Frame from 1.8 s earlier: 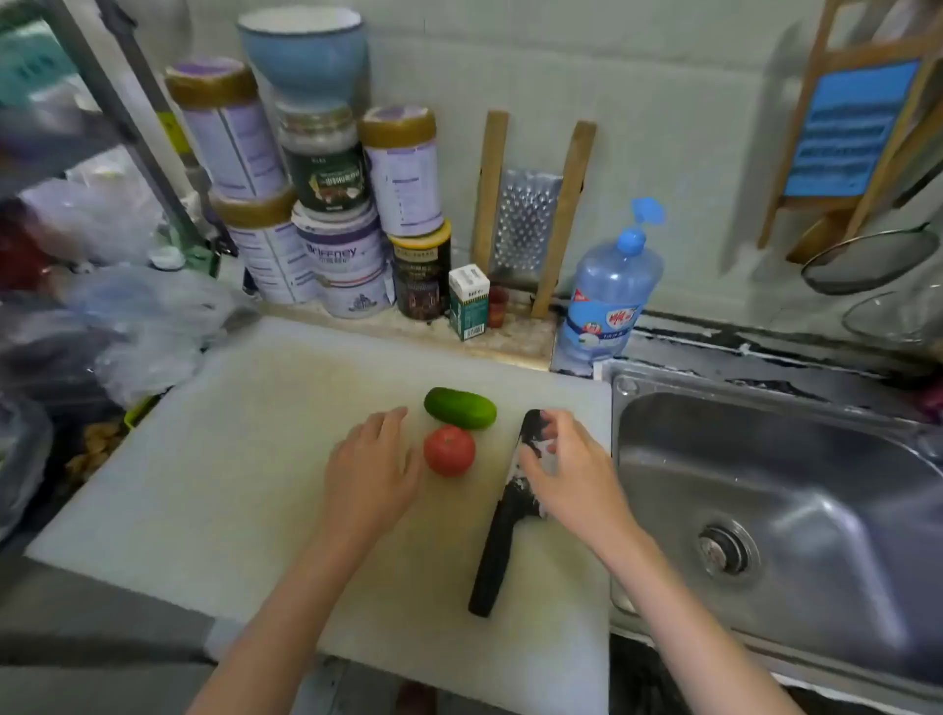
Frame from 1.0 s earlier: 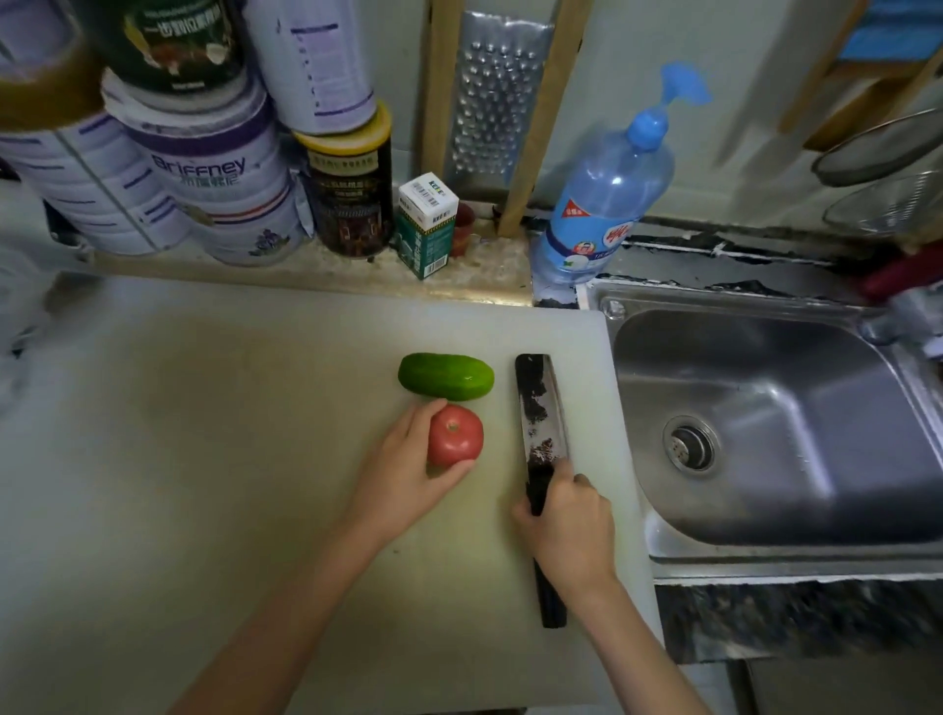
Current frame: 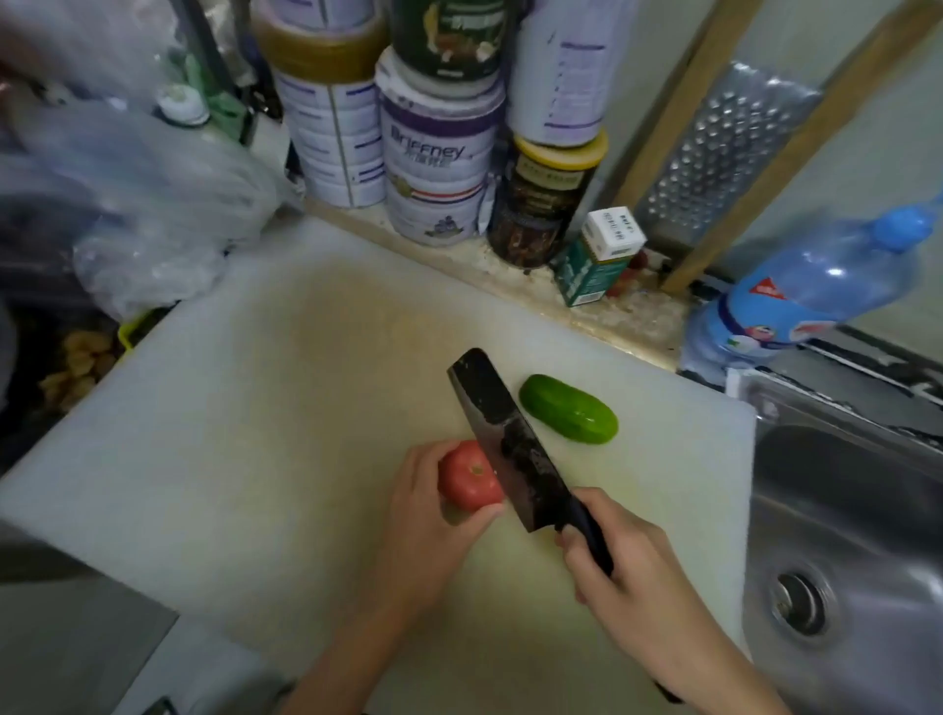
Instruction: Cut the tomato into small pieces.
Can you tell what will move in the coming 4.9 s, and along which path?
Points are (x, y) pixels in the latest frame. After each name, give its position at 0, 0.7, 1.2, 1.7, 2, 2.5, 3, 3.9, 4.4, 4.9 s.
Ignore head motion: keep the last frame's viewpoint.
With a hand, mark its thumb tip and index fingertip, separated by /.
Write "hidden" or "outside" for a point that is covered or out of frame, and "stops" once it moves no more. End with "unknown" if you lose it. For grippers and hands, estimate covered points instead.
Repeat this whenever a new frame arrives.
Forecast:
black-handled cleaver: (542, 489) (544, 471) (552, 473) (555, 459) (520, 483) (540, 502) (527, 489) (522, 487) (528, 504) (520, 506)
red tomato: (470, 476) (472, 464) (469, 458) (470, 458) (461, 460) (470, 464) (467, 462) (466, 456) stops
left hand: (502, 509)/(471, 448) (492, 494)/(464, 440) (517, 472)/(475, 425) (396, 433)/(411, 425) (476, 473)/(454, 425) (481, 495)/(462, 435) (484, 489)/(460, 435) (479, 483)/(456, 434) stops
right hand: (561, 529)/(549, 525) (564, 507)/(559, 507) (571, 506)/(564, 514) (574, 489)/(560, 501) (544, 524)/(531, 514) (552, 549)/(546, 527) (544, 538)/(550, 535) (541, 573)/(545, 537) (536, 573)/(548, 551) (540, 589)/(540, 552)

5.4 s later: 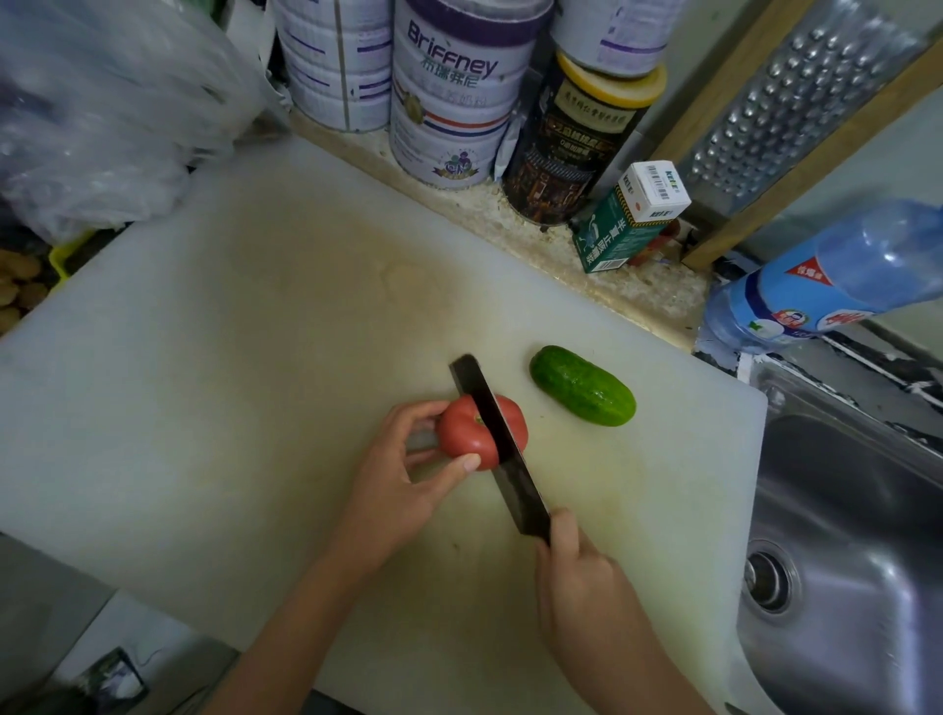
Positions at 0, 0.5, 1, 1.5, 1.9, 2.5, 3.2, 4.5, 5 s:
black-handled cleaver: (523, 494) (487, 428) (502, 481) (496, 497) (491, 514) (475, 480) (475, 512) (478, 549) (448, 514)
red tomato: (479, 431) (469, 443) (407, 468) (410, 479) (405, 473) (403, 472) (398, 473) (404, 479) (416, 478)
left hand: (481, 461)/(454, 408) (483, 485)/(478, 411) (437, 505)/(386, 437) (425, 515)/(398, 449) (416, 512)/(399, 448) (418, 502)/(396, 443) (406, 500)/(395, 442) (427, 511)/(402, 465) (433, 510)/(397, 469)
right hand: (533, 568)/(544, 544) (499, 469)/(503, 448) (516, 509)/(525, 529) (515, 532)/(522, 561) (518, 562)/(513, 569) (488, 512)/(494, 531) (495, 543)/(496, 564) (492, 594)/(489, 586) (470, 610)/(475, 584)

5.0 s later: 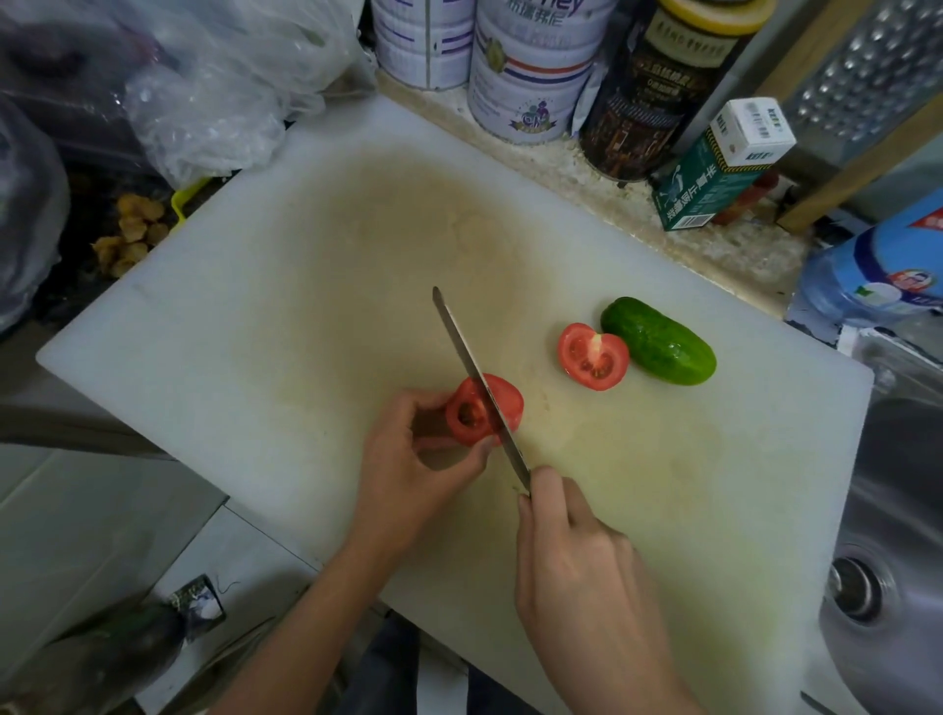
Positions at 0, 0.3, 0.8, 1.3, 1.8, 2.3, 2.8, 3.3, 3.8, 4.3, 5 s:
black-handled cleaver: (511, 450) (524, 474) (574, 444) (552, 464) (533, 456) (525, 442) (527, 453) (531, 449) (522, 448) (507, 422) outside
red tomato: (482, 410) (482, 408) (480, 410) (473, 411) (464, 411) (460, 408) (462, 405) (476, 432) (450, 407) stops
left hand: (496, 446)/(464, 401) (492, 448)/(464, 400) (481, 446)/(463, 394) (482, 442)/(471, 385) (459, 439)/(456, 379) (457, 433)/(455, 378) (469, 426)/(456, 371) (462, 417)/(457, 426) (455, 440)/(453, 427) (387, 420)/(396, 413) outside
right hand: (528, 545)/(536, 515) (537, 565)/(546, 536) (584, 475)/(584, 500) (570, 500)/(573, 523) (554, 484)/(549, 502) (543, 472)/(533, 487) (550, 481)/(539, 496) (546, 465)/(550, 492) (537, 469)/(543, 498) (527, 435)/(537, 480) outside

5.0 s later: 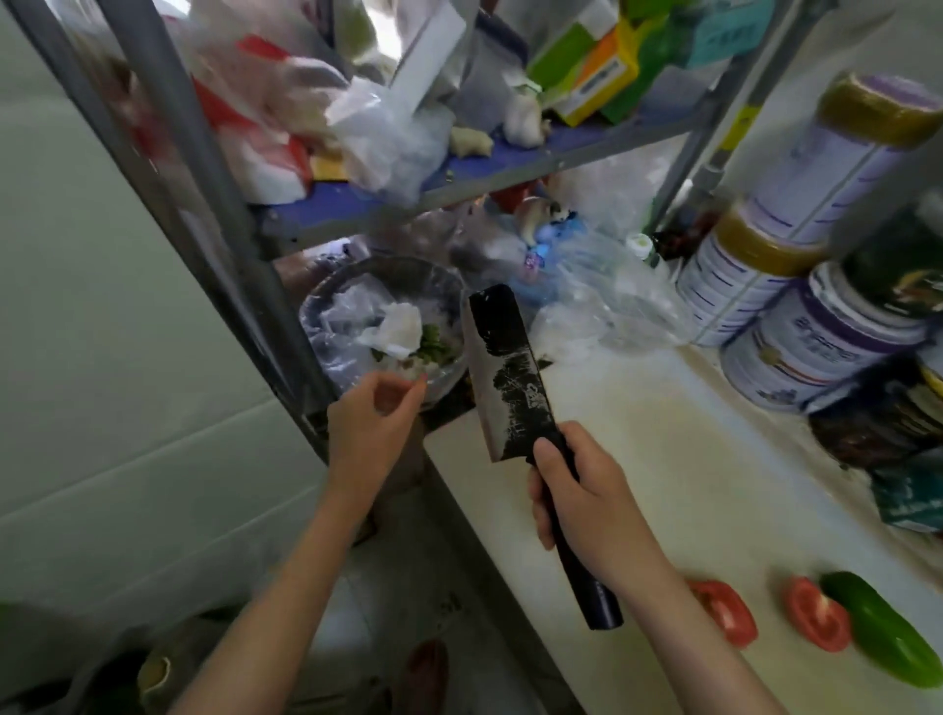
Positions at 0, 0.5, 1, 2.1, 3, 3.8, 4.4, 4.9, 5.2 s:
black-handled cleaver: (526, 432) (482, 383) (552, 405) outside (799, 676) (777, 695) (734, 670) (740, 704) (791, 674)
red tomato: (723, 612) (723, 612) (723, 612) (738, 619) (728, 614) (723, 610) (726, 609) (696, 621) (680, 614)
left hand: (422, 384)/(414, 394) (416, 333)/(409, 322) (476, 340)/(462, 330) (730, 623)/(688, 553) (731, 651)/(727, 594) (729, 645)/(719, 597) (726, 640)/(716, 596) (693, 654)/(709, 613) (672, 644)/(689, 588)
right hand: (536, 442)/(535, 470) (494, 387)/(493, 413) (563, 410)/(564, 436) outside (814, 714)/(797, 699) outside outside outside (792, 713)/outside

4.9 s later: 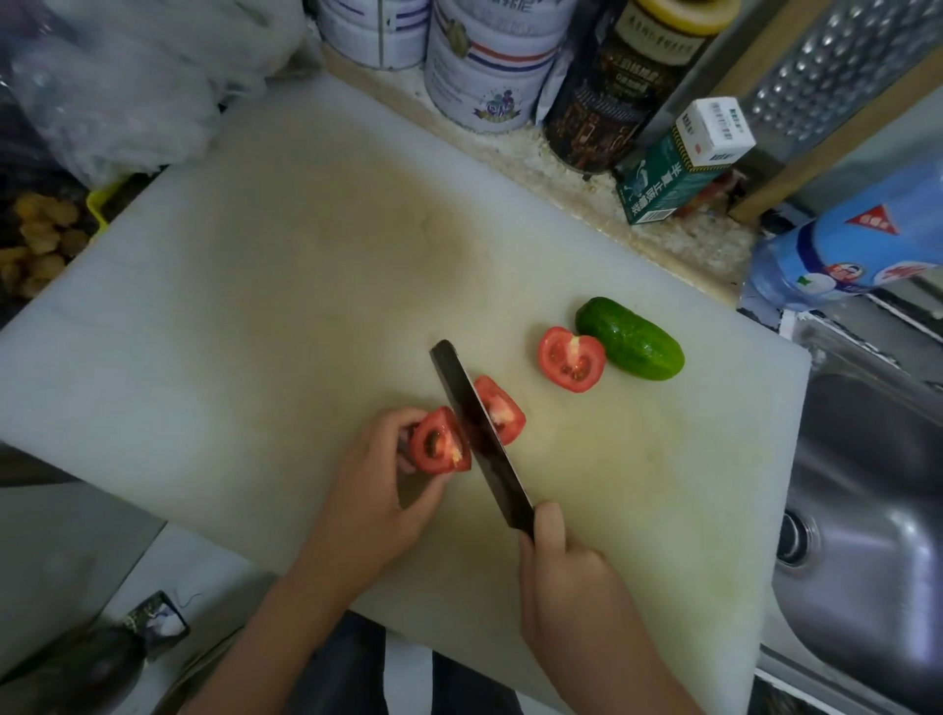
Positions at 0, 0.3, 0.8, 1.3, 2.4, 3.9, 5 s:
black-handled cleaver: (510, 494) (526, 459) (604, 444) (651, 400) (553, 424) (456, 456) (436, 427)
red tomato: (439, 442) (426, 442) (390, 415) (355, 389) (374, 393) stops
tomato quarter wedge: (500, 410) (500, 410) (500, 410) (488, 353) (477, 276) stops
left hand: (452, 473)/(445, 430) (428, 476)/(427, 407) (453, 435)/(411, 370) (486, 372)/(465, 327) (396, 432)/(360, 344) (394, 413)/(363, 367) (393, 410)/(363, 365)
right hand: (519, 591)/(532, 547) (530, 503)/(540, 509) (607, 484)/(618, 499) (658, 437)/(665, 448) (565, 466)/(575, 491) (472, 465)/(483, 494) (456, 468)/(470, 468)

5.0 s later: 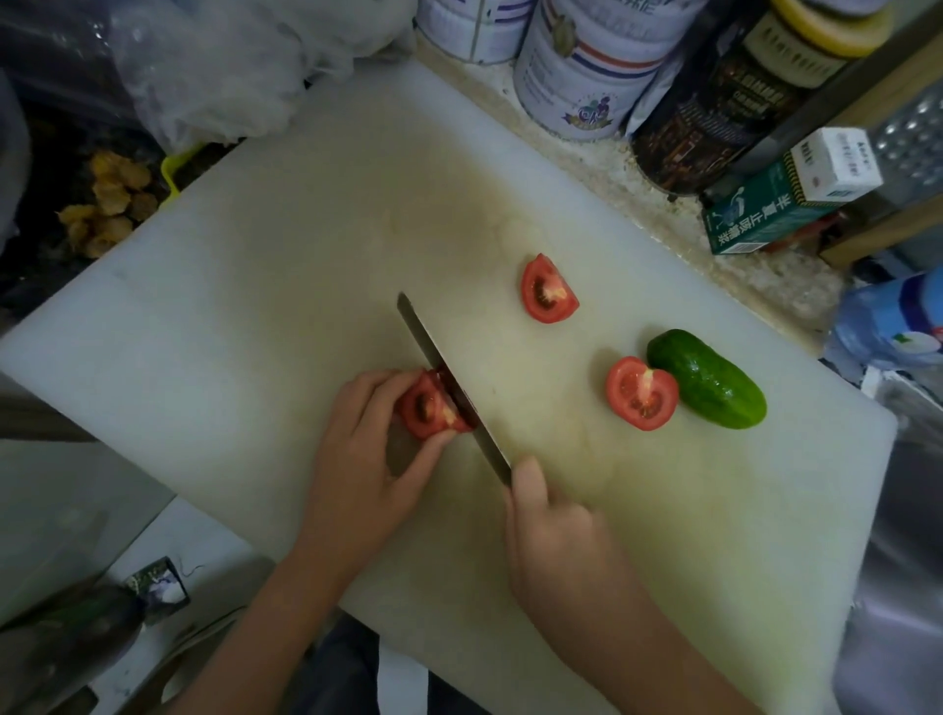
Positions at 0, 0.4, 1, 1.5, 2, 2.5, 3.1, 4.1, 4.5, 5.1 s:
black-handled cleaver: (492, 450) (479, 423) (518, 437) (510, 465) (515, 484) (458, 419) (434, 391) (515, 439) (487, 445) (492, 469)
left hand: (449, 426)/(421, 371) (447, 430)/(421, 375) (443, 434)/(421, 367) (444, 434)/(420, 367) (442, 430)/(416, 369) (438, 423)/(411, 369) (433, 423)/(411, 373) (431, 438)/(421, 380) (433, 437)/(418, 376) (434, 431)/(416, 379)
right hand: (510, 498)/(526, 501) (491, 465)/(507, 475) (537, 480)/(540, 499) (527, 513)/(528, 523) (530, 517)/(532, 527) (478, 470)/(491, 470) (461, 478)/(475, 447) (538, 465)/(538, 499) (510, 486)/(516, 510) (518, 490)/(513, 505)

